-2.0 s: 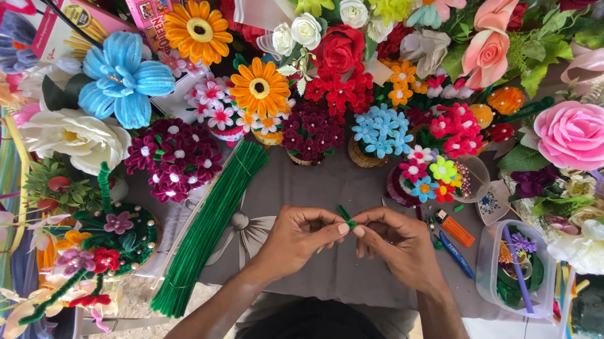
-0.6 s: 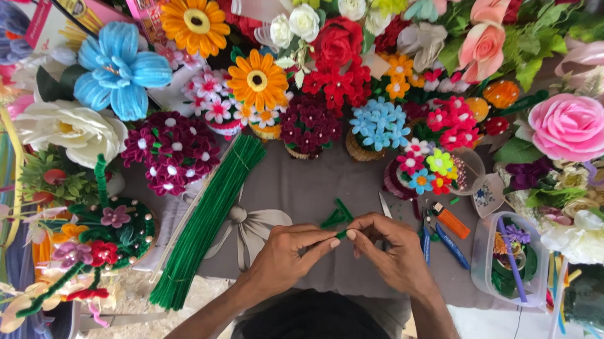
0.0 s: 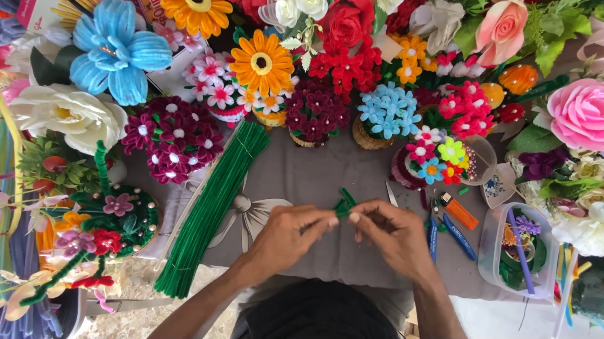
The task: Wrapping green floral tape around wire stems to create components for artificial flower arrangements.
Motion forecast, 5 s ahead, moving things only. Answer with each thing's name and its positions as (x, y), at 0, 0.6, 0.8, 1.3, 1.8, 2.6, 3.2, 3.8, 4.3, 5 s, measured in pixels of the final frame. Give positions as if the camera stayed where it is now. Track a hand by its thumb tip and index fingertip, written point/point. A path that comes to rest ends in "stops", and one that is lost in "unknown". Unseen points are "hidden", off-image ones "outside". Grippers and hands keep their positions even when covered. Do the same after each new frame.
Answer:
short green pipe cleaner piece: (349, 210) (349, 199) (354, 194) (355, 190) (357, 194) (353, 220) (359, 212) (353, 211) (334, 198) (307, 189)
short green pipe cleaner piece: (342, 212) (342, 212) (342, 212) (342, 212) (338, 207) (339, 233) stops
short green pipe cleaner piece: hidden (333, 194) (327, 193) (318, 188) stops
short green pipe cleaner piece: (338, 206) (338, 206) (338, 206) (338, 206) (337, 200) (329, 192) stops
left hand: (334, 224)/(340, 219) (330, 201)/(330, 198) (327, 200)/(324, 196) (340, 223)/(338, 206) (332, 208)/(332, 205) (343, 230)/(346, 222) (351, 226)/(352, 226) (351, 226)/(348, 221) (334, 214)/(333, 210) (308, 205)/(308, 201)
right hand: (352, 219)/(349, 217) (357, 209)/(359, 206) (360, 209)/(364, 206) (364, 204)/(365, 198) (363, 208)/(363, 197) (364, 219)/(359, 215) (360, 214)/(357, 217) (359, 214)/(357, 212) (358, 218)/(355, 219) (338, 239)/(341, 236)

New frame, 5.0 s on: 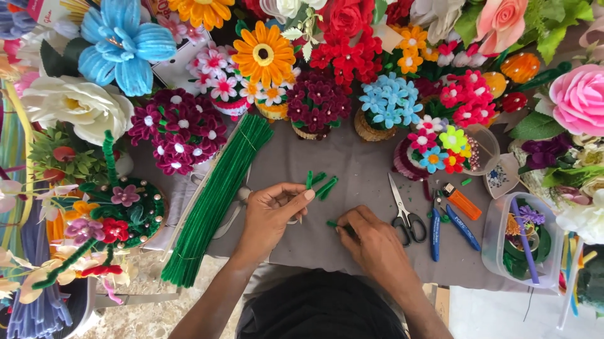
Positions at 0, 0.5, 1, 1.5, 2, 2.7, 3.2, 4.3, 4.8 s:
short green pipe cleaner piece: (310, 181) (332, 182) (341, 185) (338, 184) (341, 189) (346, 185) (346, 216) stops
short green pipe cleaner piece: (338, 226) (347, 198) (347, 207) (355, 205) (368, 196) (361, 194) (360, 191) (368, 206) hidden
left hand: (311, 196)/(311, 192) (339, 197)/(337, 194) (345, 201)/(342, 197) (341, 203)/(340, 201) (342, 208)/(341, 206) (346, 200)/(346, 197) (357, 202)/(353, 196) (351, 220)/(350, 223) (348, 217)/(348, 224)
right hand: (341, 231)/(344, 228) (353, 207)/(354, 202) (354, 211)/(355, 203) (366, 209)/(370, 200) (376, 202)/(381, 192) (357, 212)/(364, 200) (364, 204)/(365, 181) (364, 208)/(359, 208) (360, 229)/(356, 215)

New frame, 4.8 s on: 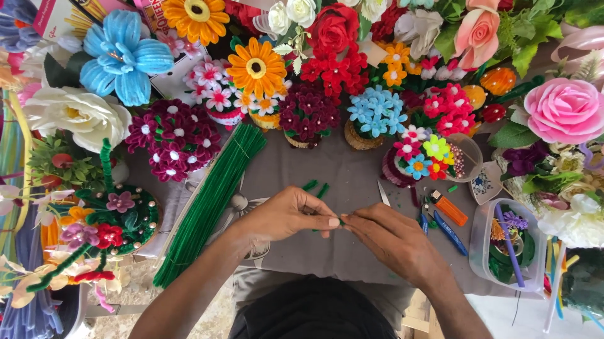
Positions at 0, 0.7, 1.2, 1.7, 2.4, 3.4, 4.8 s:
short green pipe cleaner piece: (341, 221) (314, 231) (319, 220) (340, 217) (347, 211) (340, 174) (330, 214)
short green pipe cleaner piece: hidden hidden (353, 216) (355, 216) (359, 202) (343, 167) (353, 200)
left hand: (338, 222)/(338, 229) (336, 227)/(336, 230) (332, 221)/(333, 222) (334, 221)/(333, 224) (343, 220)/(347, 221) (332, 182)/(338, 185) (346, 219)/(349, 223)
right hand: (350, 234)/(345, 219) (347, 226)/(343, 225) (341, 219)/(343, 220) (349, 220)/(340, 216) (354, 208)/(350, 195) (335, 201)/(332, 210) (355, 213)/(354, 224)

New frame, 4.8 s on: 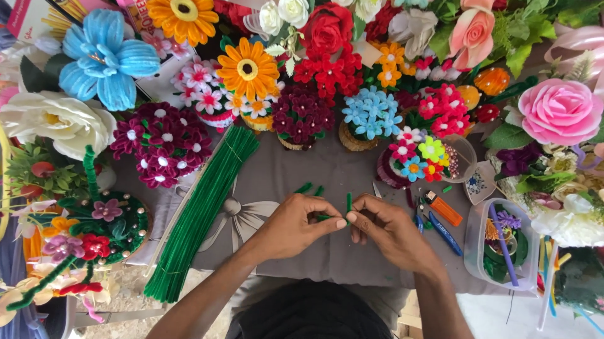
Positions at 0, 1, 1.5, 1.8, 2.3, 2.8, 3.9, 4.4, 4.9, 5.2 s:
short green pipe cleaner piece: (326, 218) (338, 203) (342, 173) (340, 164) (332, 181) (339, 180) (336, 180) (325, 177) (332, 174) (332, 174)
short green pipe cleaner piece: (349, 203) (338, 203) (345, 171) (343, 163) (332, 181) (339, 180) (336, 180) (325, 177) (332, 174) (332, 174)
left hand: (342, 223)/(345, 227) (351, 218)/(348, 214) (346, 183)/(352, 182) (345, 171)/(346, 179) (338, 195)/(336, 186) (338, 186)/(340, 179) (331, 186)/(332, 181) (333, 184)/(334, 184) (336, 190)/(338, 170) (327, 182)/(331, 167)
right hand: (351, 216)/(350, 228) (347, 227)/(347, 213) (352, 197)/(352, 184) (344, 192)/(345, 181) (337, 183)/(336, 179) (346, 176)/(342, 179) (348, 179)/(338, 171) (339, 186)/(339, 185) (347, 182)/(343, 175) (346, 182)/(341, 176)

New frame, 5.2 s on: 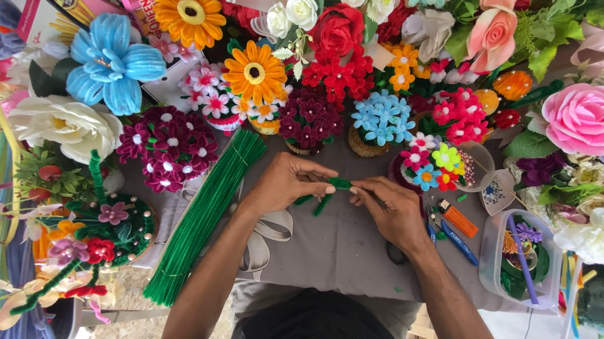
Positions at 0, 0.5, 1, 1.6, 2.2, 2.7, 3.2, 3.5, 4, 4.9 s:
left hand: (334, 191)/(338, 175) (334, 188)/(338, 174) (332, 186)/(336, 179) (332, 186)/(336, 183) (332, 187)/(337, 180) (332, 186)/(336, 181) (332, 189)/(336, 185) (336, 197)/(339, 195) (342, 194)/(343, 196) (343, 186)/(346, 186)

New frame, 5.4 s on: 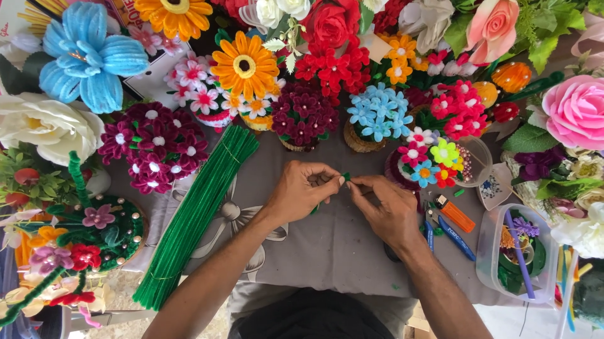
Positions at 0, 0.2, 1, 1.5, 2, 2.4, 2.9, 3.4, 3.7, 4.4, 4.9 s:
short green pipe cleaner piece: (345, 176) (345, 175) (349, 203) (339, 229) (344, 211) (336, 230) (333, 220) (335, 208) (336, 204) (337, 195) (345, 181)
short green pipe cleaner piece: (345, 176) (345, 175) (349, 203) (339, 229) (344, 211) (336, 230) hidden hidden hidden hidden (345, 181)
left hand: (338, 181)/(342, 182) (337, 179)/(342, 179) (344, 205)/(342, 210) (335, 232)/(335, 229) (339, 213)/(335, 218) (331, 232)/(327, 235) (335, 222)/(327, 226) (331, 209)/(331, 212) (332, 204)/(332, 206) (334, 198)/(335, 197) (339, 186)/(342, 189)
right hand: (347, 184)/(351, 179) (345, 183)/(347, 179) (351, 209)/(349, 209) (339, 231)/(337, 230) (344, 209)/(342, 215) (336, 228)/(336, 235) (339, 219)/(334, 224) (337, 212)/(339, 211) (339, 207)/(332, 202) (347, 201)/(340, 199) (357, 183)/(348, 178)

